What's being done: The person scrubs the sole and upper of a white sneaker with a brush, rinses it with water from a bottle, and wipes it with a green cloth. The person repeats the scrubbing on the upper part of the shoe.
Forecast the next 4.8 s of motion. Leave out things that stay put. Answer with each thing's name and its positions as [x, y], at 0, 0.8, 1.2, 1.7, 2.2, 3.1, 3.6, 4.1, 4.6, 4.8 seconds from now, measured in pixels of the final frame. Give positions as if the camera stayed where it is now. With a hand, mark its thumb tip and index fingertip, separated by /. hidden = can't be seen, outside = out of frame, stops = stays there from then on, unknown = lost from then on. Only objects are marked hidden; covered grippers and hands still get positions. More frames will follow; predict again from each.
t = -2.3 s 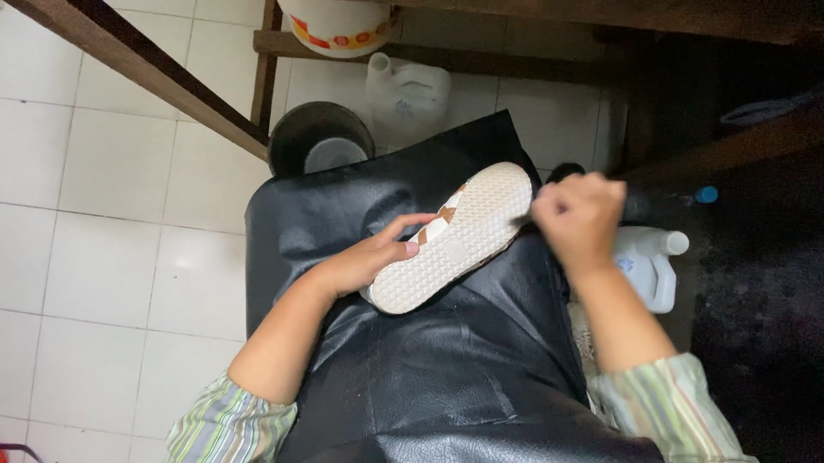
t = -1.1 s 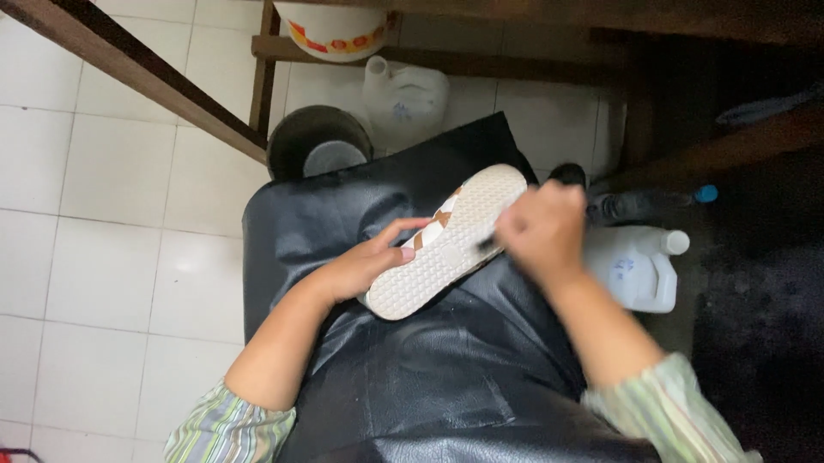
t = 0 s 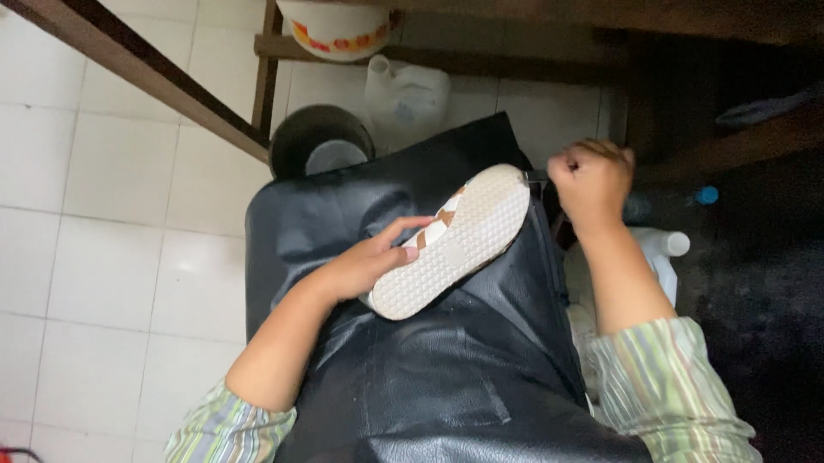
black toothbrush: [577, 168] [528, 199] [519, 199] [572, 156] [512, 199] [568, 155] [519, 183] [558, 150] [505, 188] [546, 157]
right hand: [564, 157]/[569, 171] [495, 192]/[502, 206] [484, 203]/[487, 215] [552, 143]/[556, 160] [475, 199]/[486, 218] [552, 137]/[555, 156] [483, 178]/[493, 192] [533, 139]/[541, 156] [466, 191]/[484, 208] [503, 158]/[517, 176]

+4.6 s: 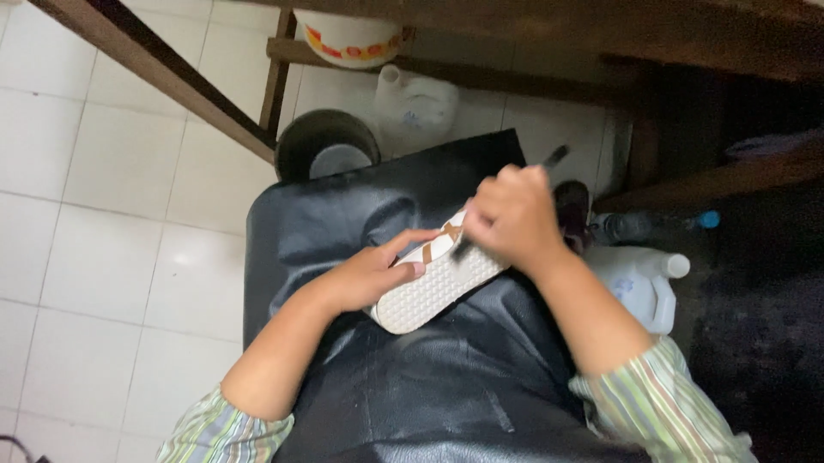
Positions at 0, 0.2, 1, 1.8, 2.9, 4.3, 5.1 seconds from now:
white sneaker with brown and teal stripes: [445, 262] [450, 261] [440, 264] [453, 259] [453, 260] [454, 260] [416, 314]
black toothbrush: [510, 203] [552, 175] [502, 213] [559, 176] [564, 186] [579, 182] [772, 146]
left hand: [421, 267]/[438, 237] [420, 268]/[440, 237] [416, 265]/[437, 238] [417, 263]/[436, 237] [419, 272]/[438, 238] [419, 275]/[438, 238] outside/[399, 203]
right hand: [471, 203]/[488, 222] [509, 173]/[522, 191] [457, 219]/[477, 236] [533, 160]/[536, 169] [546, 172]/[555, 189] [569, 161]/[576, 185] [660, 111]/[675, 110]

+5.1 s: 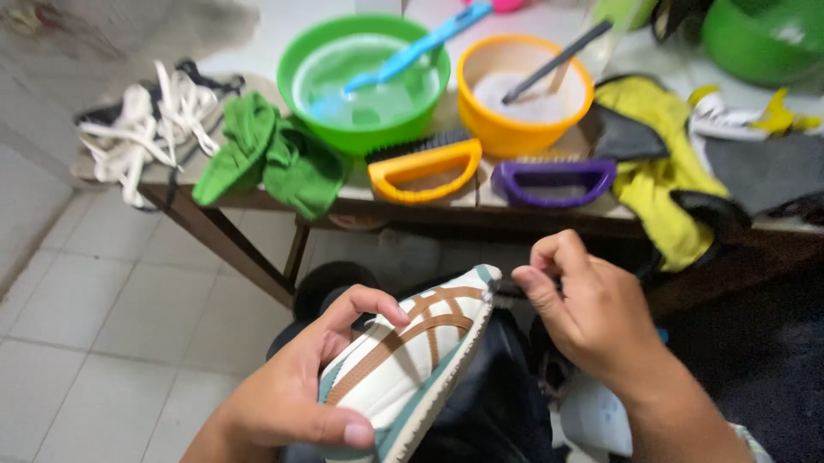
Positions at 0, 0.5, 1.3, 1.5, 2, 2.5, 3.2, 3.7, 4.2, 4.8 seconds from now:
white sneaker with brown and teal stripes: [406, 367] [503, 165] [428, 170] [326, 215] [293, 309] [287, 305] [285, 307] [280, 314] [275, 326] [280, 324]
black toothbrush: [566, 291] [608, 94] [548, 66] [548, 66] hidden hidden hidden hidden hidden hidden
clear plastic water bottle: hidden hidden hidden hidden [400, 314] [400, 314] [400, 314] [396, 310] [401, 319] [354, 313]
black bucket: [332, 291] [332, 291] [332, 291] [332, 291] [332, 291] [337, 301] [323, 332] [316, 337] stops
left hand: [368, 439]/[398, 324] [497, 109]/outside [369, 87]/[388, 21] [251, 171]/[268, 81] [268, 288]/[259, 262] [264, 289]/[254, 272] [271, 291]/[260, 275] [257, 300]/[246, 285] [248, 312]/[239, 301] [257, 309]/[249, 294]
right hand: [524, 274]/[540, 271] [549, 100]/[554, 96] [528, 126]/[512, 110] [487, 218]/[451, 215] [400, 315]/[409, 322] [369, 314]/[392, 317] [356, 344]/[369, 332] [381, 306]/[420, 297] [388, 330]/[396, 313] [323, 336]/[332, 315]

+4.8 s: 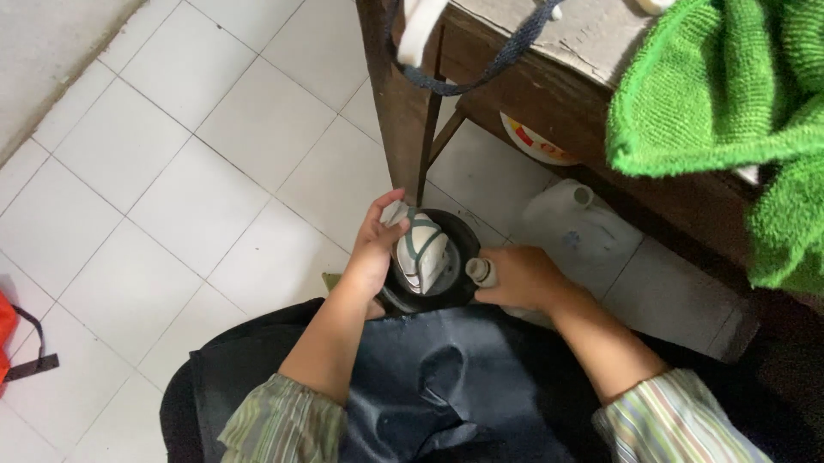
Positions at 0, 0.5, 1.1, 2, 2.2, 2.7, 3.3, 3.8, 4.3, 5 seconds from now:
white sneaker with brown and teal stripes: [421, 252] [429, 257] [430, 257] [427, 253] [422, 250] [429, 251] [444, 266] [459, 267] [460, 276] [488, 301]
green cloth: [734, 116] [734, 116] [734, 116] [734, 116] [734, 116] [734, 116] [734, 116] [734, 116] [734, 116] outside
clear plastic water bottle: [515, 288] [516, 313] [514, 311] [529, 308] [520, 312] [505, 301] [502, 285] stops
left hand: [404, 220]/[398, 193] [421, 230]/[415, 214] [424, 231]/[419, 214] [420, 225]/[415, 209] [409, 217]/[402, 201] [414, 220]/[408, 201] [436, 239]/[431, 221] [452, 252]/[448, 240] [457, 235]/[455, 231] [446, 217]/[443, 176]
right hand: [465, 295]/[478, 266] [458, 309]/[474, 285] [460, 303]/[482, 299] [468, 301]/[498, 309] [467, 305]/[494, 312] [462, 303]/[483, 282] [490, 288]/[500, 271] [485, 282]/[506, 256] [510, 266]/[501, 241] outside

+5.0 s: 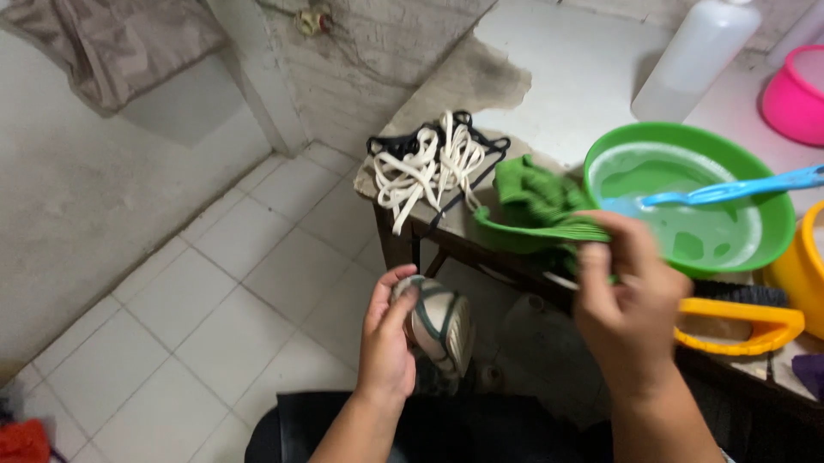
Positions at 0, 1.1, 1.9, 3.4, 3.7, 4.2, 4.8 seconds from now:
white sneaker with brown and teal stripes: [438, 328] [409, 370] [412, 367] [464, 441] [464, 462] [450, 438] [492, 316]
green cloth: [543, 216] [463, 363] [466, 363] [530, 363] [513, 332] [506, 351] [556, 228]
left hand: [413, 287]/[411, 271] [381, 345]/[368, 345] [378, 352]/[366, 348] [398, 437]/[446, 392] outside/[478, 441] [433, 447]/[469, 391] [468, 371]/[466, 252]
right hand: [598, 245]/[583, 222] [498, 384]/[486, 354] [486, 396]/[482, 378] [535, 332]/[528, 359] [546, 324]/[523, 316] [504, 394]/[502, 372] [564, 262]/[587, 212]

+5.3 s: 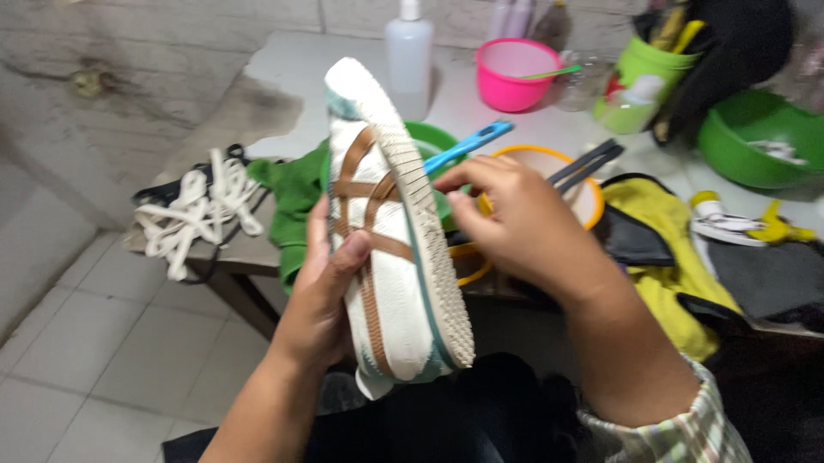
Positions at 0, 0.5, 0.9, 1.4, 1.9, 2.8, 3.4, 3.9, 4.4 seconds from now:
white sneaker with brown and teal stripes: [394, 231] [531, 231] [491, 215] [498, 243] [429, 422] [454, 460] [452, 453] stops
black toothbrush: [582, 172] [583, 160] [580, 176] [627, 207] [609, 407] [507, 459] outside [500, 450] [497, 459]
left hand: [364, 235]/[334, 185] [500, 205]/[541, 190] [468, 212]/[498, 176] [475, 247]/[521, 198] [415, 431]/[464, 396] [464, 440]/[477, 458] [459, 437]/[470, 455] stops
right hand: [453, 194]/[437, 189] [547, 203]/[543, 201] [550, 199]/[546, 179] [600, 217]/[599, 207] [607, 422]/[596, 391] [481, 455]/[493, 453] outside [481, 451]/[489, 450] [474, 459]/[483, 461]

